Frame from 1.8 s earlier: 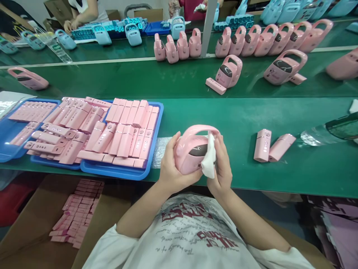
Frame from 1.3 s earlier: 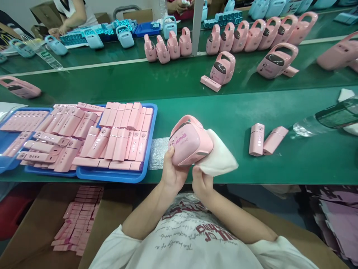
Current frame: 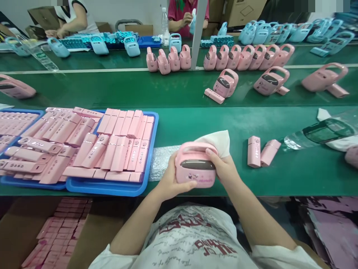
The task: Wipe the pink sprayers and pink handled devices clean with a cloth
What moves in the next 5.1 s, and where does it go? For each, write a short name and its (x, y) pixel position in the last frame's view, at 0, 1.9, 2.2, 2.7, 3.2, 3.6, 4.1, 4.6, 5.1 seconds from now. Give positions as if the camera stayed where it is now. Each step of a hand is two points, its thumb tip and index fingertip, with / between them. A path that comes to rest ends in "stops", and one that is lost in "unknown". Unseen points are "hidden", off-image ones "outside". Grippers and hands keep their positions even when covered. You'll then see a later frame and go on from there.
pink handled device: (196, 166) (171, 87) stops
white cloth: (217, 142) (243, 145) (242, 147) (198, 101) (209, 128) (196, 141) (184, 170) (208, 139) (212, 137)
pink sprayer: (254, 151) (257, 142) (256, 142) (219, 117) (188, 96) stops
pink sprayer: (120, 153) (124, 153) (140, 186) (171, 172) (182, 158) (188, 158) (187, 149) (187, 159) (187, 157)
left hand: (196, 182)/(183, 151) (130, 156)/(116, 146) (140, 180)/(138, 167) (172, 166)/(177, 164) (179, 149)/(185, 154) (169, 149)/(191, 147) (159, 153)/(191, 151) (173, 149)/(190, 153) (177, 149)/(190, 153)
right hand: (204, 150)/(199, 144) (245, 153)/(250, 140) (245, 153)/(250, 140) (194, 105)/(198, 103) (207, 116)/(210, 126) (198, 146)/(191, 142) (191, 169)/(180, 164) (213, 134)/(201, 131) (214, 136)/(204, 134)

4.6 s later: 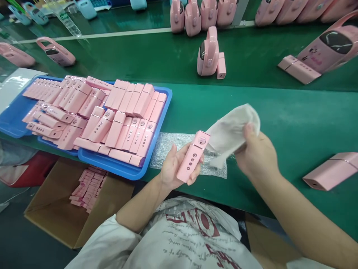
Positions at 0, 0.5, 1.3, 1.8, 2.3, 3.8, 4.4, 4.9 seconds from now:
white cloth: (232, 132) (238, 132) (234, 128) (229, 133) (200, 149) (273, 122) (199, 161) (206, 143)
pink sprayer: (193, 157) (194, 155) (195, 154) (192, 157) (188, 169) hidden (295, 135) (295, 135)
pink sprayer: (115, 129) (115, 129) (115, 129) (115, 129) (115, 129) (148, 129) (204, 131) (194, 165)
left hand: (176, 140)/(200, 148) (183, 141)/(200, 148) (193, 145)/(203, 151) (192, 146)/(197, 163) (186, 140)/(201, 159) (145, 131)/(144, 126) (178, 127)/(212, 135) (174, 131)/(212, 142)
right hand: (241, 127)/(223, 120) (243, 130)/(227, 125) (236, 130)/(226, 137) (226, 134)/(217, 132) (202, 164)/(189, 153) (272, 106)/(277, 116) (210, 163)/(192, 153) (210, 156)/(194, 147)

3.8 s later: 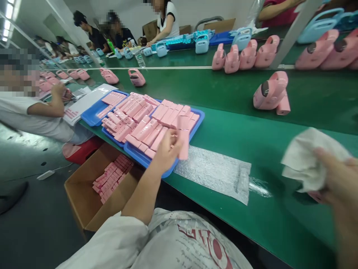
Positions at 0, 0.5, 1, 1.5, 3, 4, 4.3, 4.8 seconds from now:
white cloth: (310, 158) (225, 174) (234, 160) (269, 158) (220, 185) (251, 166) (259, 161) (250, 177)
pink sprayer: (183, 137) (234, 150) (221, 177) (233, 168) (230, 158) (227, 174) (228, 175) (227, 168)
left hand: (185, 138)/(182, 134) (209, 141)/(240, 157) (206, 143)/(239, 161) (232, 163)/(244, 169) (215, 147)/(238, 168) (232, 154)/(249, 167) (236, 160)/(251, 170) (236, 168)/(235, 163)
right hand: (310, 142)/(316, 154) (235, 179)/(220, 165) (236, 172)/(222, 160) (281, 148)/(272, 146) (229, 190)/(215, 176) unknown

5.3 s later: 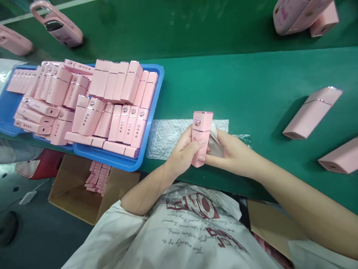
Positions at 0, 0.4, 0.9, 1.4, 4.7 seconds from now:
white cloth: (215, 143) (211, 147) (237, 141) (277, 110) (217, 140)
pink sprayer: (201, 138) (203, 134) (229, 112) (253, 84) (253, 84)
pink sprayer: (131, 81) (131, 81) (131, 81) hidden (222, 103)
left hand: (208, 138)/(209, 131) (208, 137)/(210, 131) (222, 136)/(216, 108) (137, 96)/(132, 88) (213, 106)/(229, 119)
right hand: (195, 158)/(203, 146) (191, 163)/(196, 144) (217, 128)/(219, 120) (267, 97)/(284, 100) (234, 144)/(212, 130)

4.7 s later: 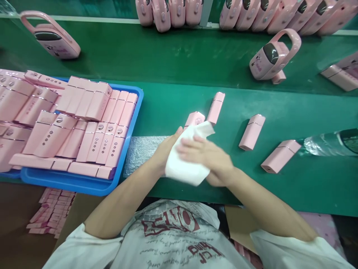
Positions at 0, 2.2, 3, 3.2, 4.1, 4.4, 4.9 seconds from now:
white cloth: (188, 157) (245, 117) (191, 142) (181, 159) (216, 133) (200, 123) (190, 127)
pink sprayer: (193, 123) (236, 116) stops
pink sprayer: (57, 135) (38, 129) (176, 162) (179, 161) (193, 153) (191, 156) (184, 159)
left hand: (185, 127)/(199, 138) (60, 136)/(49, 135) (152, 124)/(196, 137) unknown
right hand: (201, 159)/(184, 149) (241, 106)/(252, 119) (192, 158)/(176, 151) (191, 164)/(174, 158) (222, 119)/(215, 115) (211, 139)/(202, 122) (198, 149)/(188, 138)

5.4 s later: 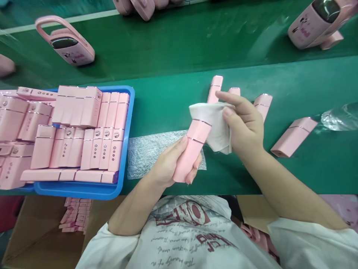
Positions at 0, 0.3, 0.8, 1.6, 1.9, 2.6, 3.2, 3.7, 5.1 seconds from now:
white cloth: (215, 125) (209, 128) (210, 138) (214, 136) (214, 136) (214, 134) (215, 135) (219, 134) hidden
pink sprayer: (192, 150) (191, 150) (190, 148) (192, 148) (192, 149) (191, 147) (191, 146) (189, 145) (177, 168)
left hand: (190, 133)/(198, 157) (193, 136)/(197, 148) (194, 137)/(196, 142) (194, 137)/(196, 145) (194, 136)/(195, 143) (195, 137)/(195, 142) (195, 138)/(195, 140) (192, 136)/(192, 140) (179, 142)/(189, 156)
right hand: (224, 111)/(215, 96) (203, 131)/(195, 124) (205, 129)/(195, 130) (211, 124)/(200, 127) (207, 128)/(197, 129) (208, 128)/(199, 130) (206, 128)/(205, 136) (218, 118)/(211, 124) unknown

